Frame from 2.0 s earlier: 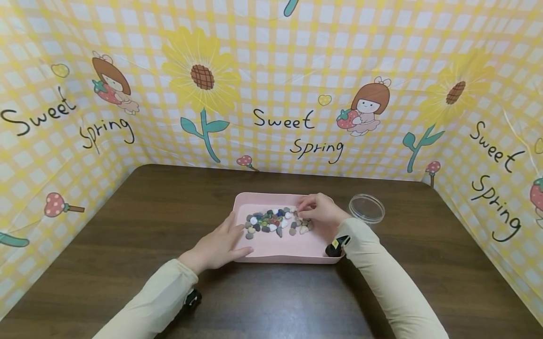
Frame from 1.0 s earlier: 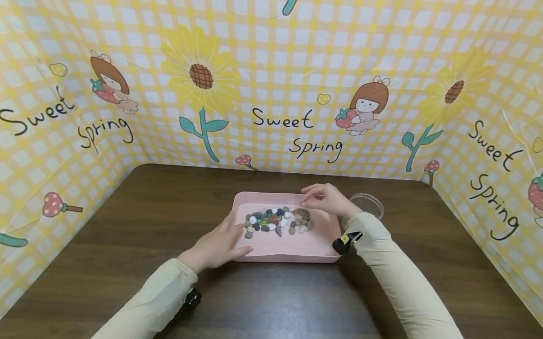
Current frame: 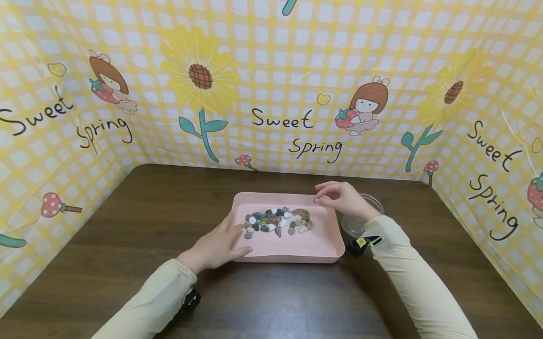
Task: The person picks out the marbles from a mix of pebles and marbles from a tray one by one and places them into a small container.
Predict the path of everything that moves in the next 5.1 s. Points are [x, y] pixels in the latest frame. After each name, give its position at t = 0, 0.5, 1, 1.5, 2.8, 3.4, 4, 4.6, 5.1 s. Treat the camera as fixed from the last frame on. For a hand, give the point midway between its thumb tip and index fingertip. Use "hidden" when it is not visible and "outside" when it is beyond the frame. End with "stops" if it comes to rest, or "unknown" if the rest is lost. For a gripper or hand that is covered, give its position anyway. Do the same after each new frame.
clear glass marble: [315, 200] [323, 198] [332, 199] [342, 199] [363, 196] [366, 197] [366, 199] hidden hidden
right hand: [307, 200] [314, 199] [323, 200] [333, 199] [354, 196] [355, 197] [356, 199] [358, 198] [346, 187]

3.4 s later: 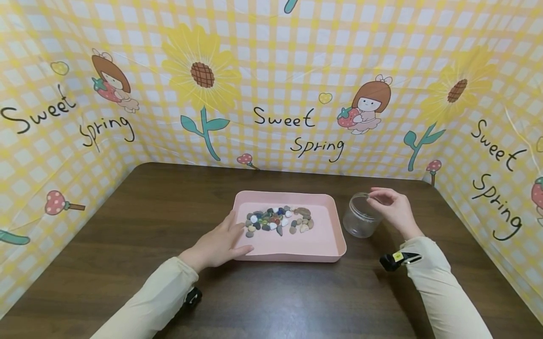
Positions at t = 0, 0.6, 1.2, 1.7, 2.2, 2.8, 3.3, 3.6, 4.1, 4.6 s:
right hand: [357, 196] [358, 198] [359, 198] [347, 187] [322, 188] [301, 190] [292, 197] [290, 199] [287, 205] [286, 209]

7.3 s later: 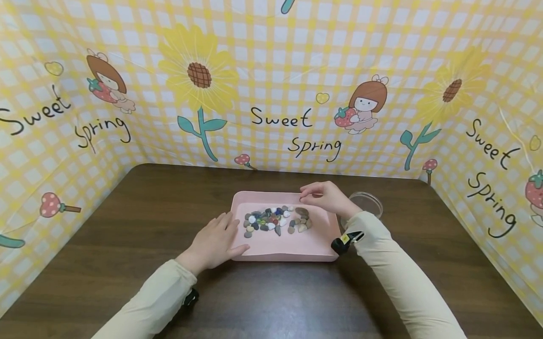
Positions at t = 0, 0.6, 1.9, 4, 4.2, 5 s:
pale translucent marble: [300, 200] [308, 197] [336, 196] [365, 197] [365, 198] hidden
right hand: [291, 199] [299, 198] [326, 197] [355, 197] [356, 197] [336, 186]

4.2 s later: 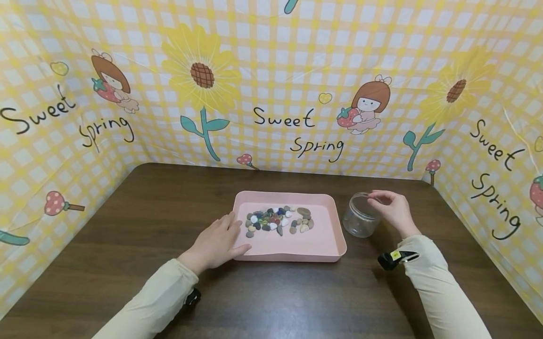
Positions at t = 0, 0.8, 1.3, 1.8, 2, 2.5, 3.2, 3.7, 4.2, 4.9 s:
right hand: [359, 197] [339, 186] [309, 188] [288, 193] [282, 197] [275, 201] [267, 218] stops

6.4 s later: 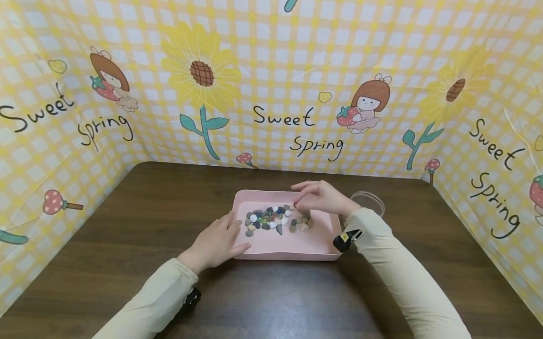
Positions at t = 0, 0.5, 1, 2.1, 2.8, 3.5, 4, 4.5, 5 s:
red marble: [295, 204] [304, 202] [311, 203] [336, 203] [351, 202] [363, 196] [359, 199] [356, 201] hidden
right hand: [287, 204] [296, 202] [302, 203] [326, 203] [342, 202] [353, 197] [350, 198] [347, 201] [345, 193]

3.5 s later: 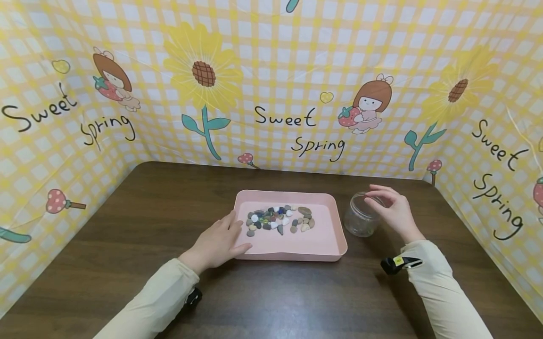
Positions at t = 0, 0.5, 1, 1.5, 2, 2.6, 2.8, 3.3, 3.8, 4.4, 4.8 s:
right hand: [355, 197] [351, 199] [348, 201] [347, 194] [324, 189] [297, 193] [291, 194] [283, 197] [279, 199] [276, 205] [274, 211]

